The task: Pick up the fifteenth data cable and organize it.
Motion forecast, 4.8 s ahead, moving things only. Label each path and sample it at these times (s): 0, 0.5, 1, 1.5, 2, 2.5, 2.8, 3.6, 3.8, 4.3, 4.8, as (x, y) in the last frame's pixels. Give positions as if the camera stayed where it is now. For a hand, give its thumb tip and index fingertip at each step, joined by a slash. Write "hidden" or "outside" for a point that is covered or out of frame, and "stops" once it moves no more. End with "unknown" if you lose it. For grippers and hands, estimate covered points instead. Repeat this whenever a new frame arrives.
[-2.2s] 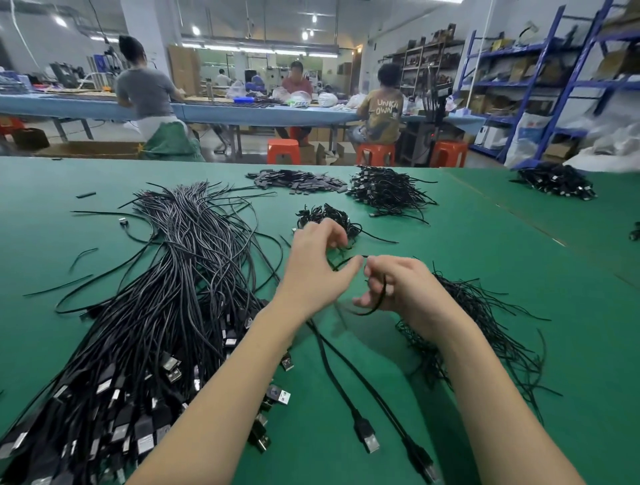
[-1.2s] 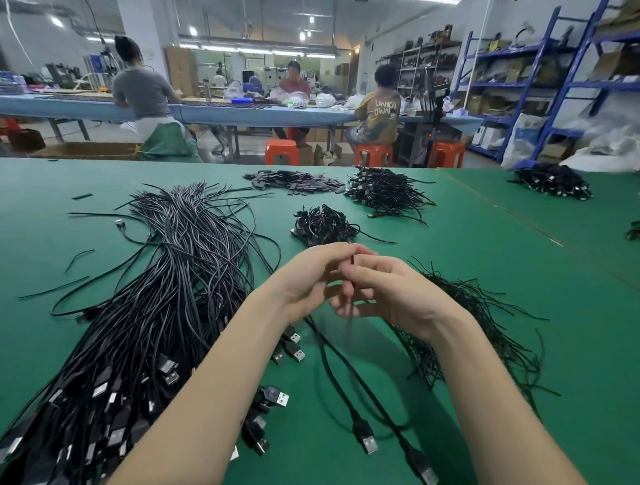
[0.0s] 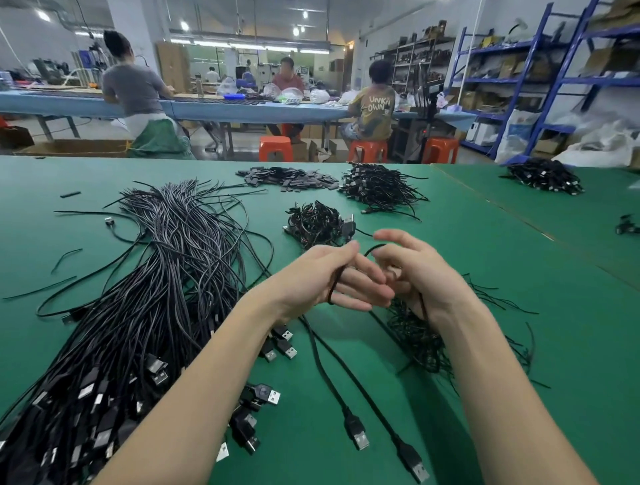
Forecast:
black USB data cable: (368, 252) (319, 261) (337, 259) (303, 242) (315, 291) (309, 260) (316, 262) (333, 265) (339, 264) (351, 252) (358, 262)
left hand: (359, 239)/(382, 281) (296, 208)/(338, 213) (336, 244)/(354, 272) (285, 197)/(324, 197) (333, 256)/(349, 301) (300, 234)/(332, 246) (309, 229)/(342, 237) (322, 229)/(330, 253) (337, 239)/(339, 261) (348, 260)/(346, 266) (353, 269)/(348, 282)
right hand: (371, 258)/(369, 239) (334, 322)/(329, 318) (361, 254)/(352, 249) (323, 313)/(329, 307) (337, 273)/(356, 283) (320, 278)/(312, 272) (312, 300)/(307, 306) (340, 258)/(343, 258) (345, 253)/(347, 259) (350, 253)/(344, 264) (354, 249)/(357, 260)

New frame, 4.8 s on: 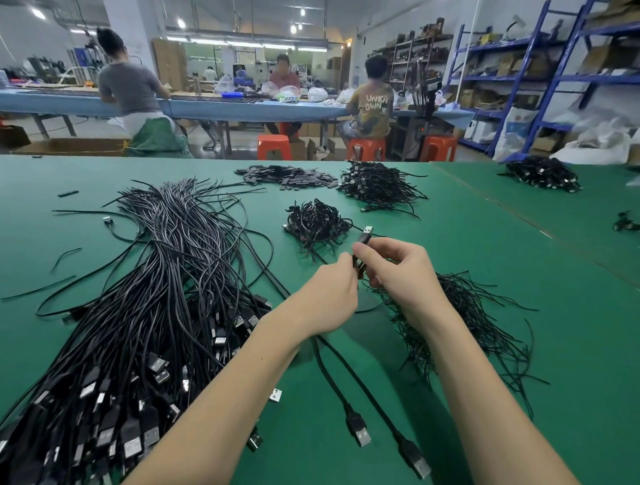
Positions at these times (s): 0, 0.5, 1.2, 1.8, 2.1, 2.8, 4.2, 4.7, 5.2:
black USB data cable: (359, 260) (349, 259) (332, 249) (337, 255) (334, 250) (358, 269) (331, 258) (319, 262) (321, 251)
black twist tie: hidden (368, 261) (358, 242) (339, 256) (341, 261) (360, 269) (340, 248) (331, 248) (334, 243)
left hand: (353, 267)/(349, 280) (338, 255)/(334, 262) (325, 249)/(319, 253) (331, 250)/(326, 260) (324, 245)/(322, 254) (354, 263)/(344, 270) (338, 255)/(343, 248) (329, 249)/(324, 239) (331, 242)/(322, 233)
right hand: (355, 247)/(358, 258) (369, 256)/(366, 263) (364, 245)/(361, 250) (344, 261)/(337, 261) (344, 264)/(345, 259) (362, 278)/(366, 254) (345, 244)/(345, 245) (336, 248)/(339, 248) (349, 252)/(337, 237)

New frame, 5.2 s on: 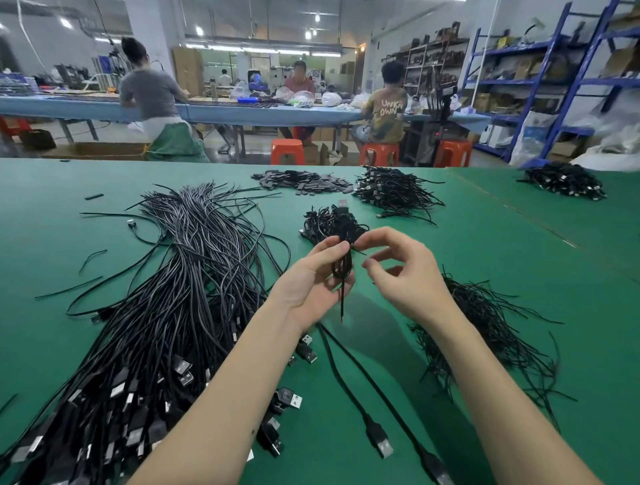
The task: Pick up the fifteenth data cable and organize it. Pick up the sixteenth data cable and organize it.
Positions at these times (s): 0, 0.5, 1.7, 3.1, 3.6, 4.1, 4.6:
black USB data cable: (342, 258) (349, 260) (339, 261) (338, 223) (333, 219) hidden hidden
black twist tie: (355, 251) (357, 255) (348, 263) hidden hidden hidden hidden
left hand: (352, 250)/(342, 240) (358, 261)/(354, 244) (348, 262)/(344, 252) (345, 230)/(339, 219) (327, 208)/(320, 211) (345, 248)/(345, 259) (341, 263)/(345, 289)
right hand: (369, 260)/(358, 245) (360, 250)/(360, 257) (351, 270)/(356, 271) (362, 279)/(345, 302) (358, 279)/(344, 306) (360, 280)/(345, 302) (344, 354)/(355, 338)

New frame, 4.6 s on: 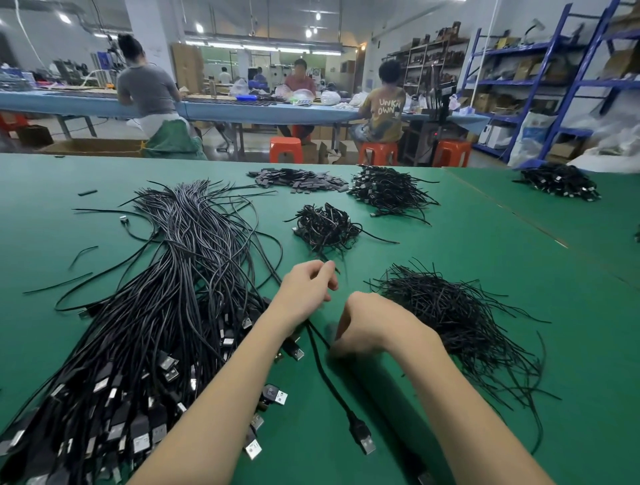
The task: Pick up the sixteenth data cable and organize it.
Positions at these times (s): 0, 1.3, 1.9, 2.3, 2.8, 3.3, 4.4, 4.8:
black USB data cable: (335, 352) (370, 340) (384, 343) (375, 274) (348, 279) (341, 279) (342, 276) (333, 267)
left hand: (331, 261)/(334, 287) (352, 241)/(376, 259) (297, 222)/(323, 224) (331, 227)/(352, 246) (309, 215)/(345, 221) (343, 238)/(366, 269) (346, 244)/(364, 276) (334, 236)/(351, 259)
right hand: (331, 351)/(343, 335) (342, 256)/(331, 278) (361, 320)/(355, 340) (380, 269)/(376, 266) (345, 291)/(340, 287) (366, 273)/(373, 277) (375, 261)/(375, 258) (343, 264)/(336, 265)

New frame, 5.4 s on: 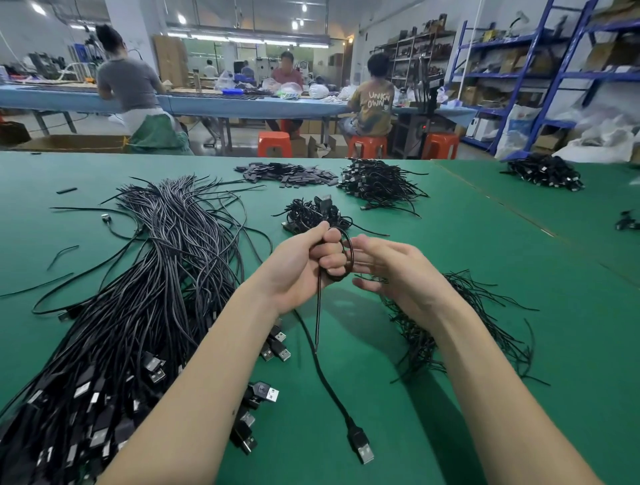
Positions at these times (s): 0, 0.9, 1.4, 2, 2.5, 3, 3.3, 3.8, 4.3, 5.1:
black USB data cable: (335, 258) (349, 254) (370, 262) (338, 249) (338, 247) (343, 256) (345, 258) (340, 250) (362, 264) (340, 256)
black twist tie: hidden hidden hidden hidden (386, 241) (341, 244) (347, 253) (348, 247) (368, 264) (344, 248)
left hand: (327, 222)/(327, 238) (351, 252)/(353, 264) (363, 252)/(366, 257) (328, 253)/(328, 254) (331, 255)/(329, 252) (344, 249)/(344, 249) (341, 255)/(340, 252) (333, 243)/(334, 247) (359, 256)/(350, 260) (346, 252)/(342, 248)
right hand: (352, 244)/(344, 250) (355, 251)/(349, 249) (369, 236)/(376, 252) (392, 296)/(377, 292) (381, 246)/(382, 240) (352, 249)/(348, 244) (356, 253)/(350, 251) (356, 245)/(354, 243) (371, 264)/(362, 266) (350, 249)/(347, 246)

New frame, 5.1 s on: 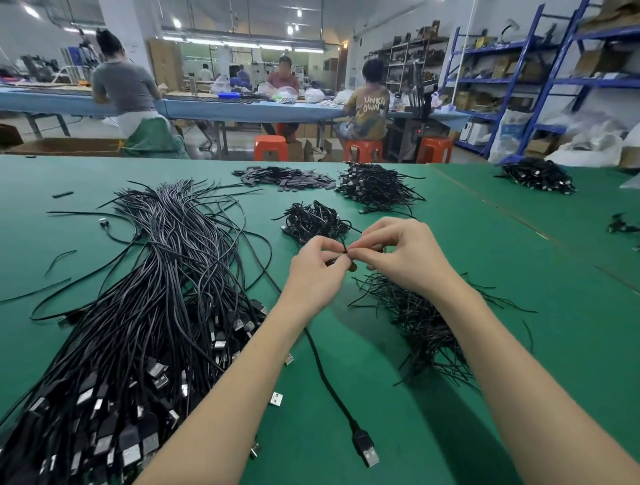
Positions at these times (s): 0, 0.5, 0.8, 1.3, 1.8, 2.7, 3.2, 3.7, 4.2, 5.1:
black USB data cable: (342, 260) (338, 258) (340, 257) (340, 243) (340, 244) (338, 249) (338, 248) (339, 254) (346, 256) (348, 255)
left hand: (348, 256)/(344, 251) (344, 255)/(346, 251) (342, 250)/(347, 246) (344, 245)/(341, 229) (343, 247)/(343, 235) (340, 253)/(340, 240) (342, 251)/(338, 239) (343, 254)/(342, 247) (347, 258)/(346, 245) (349, 257)/(348, 246)
right hand: (352, 253)/(349, 250) (347, 248)/(349, 254) (353, 246)/(355, 251) (348, 244)/(348, 245) (351, 258)/(350, 242) (346, 260)/(349, 251) (350, 247)/(357, 243) (350, 255)/(352, 248) (352, 259)/(355, 264) (353, 254)/(357, 262)

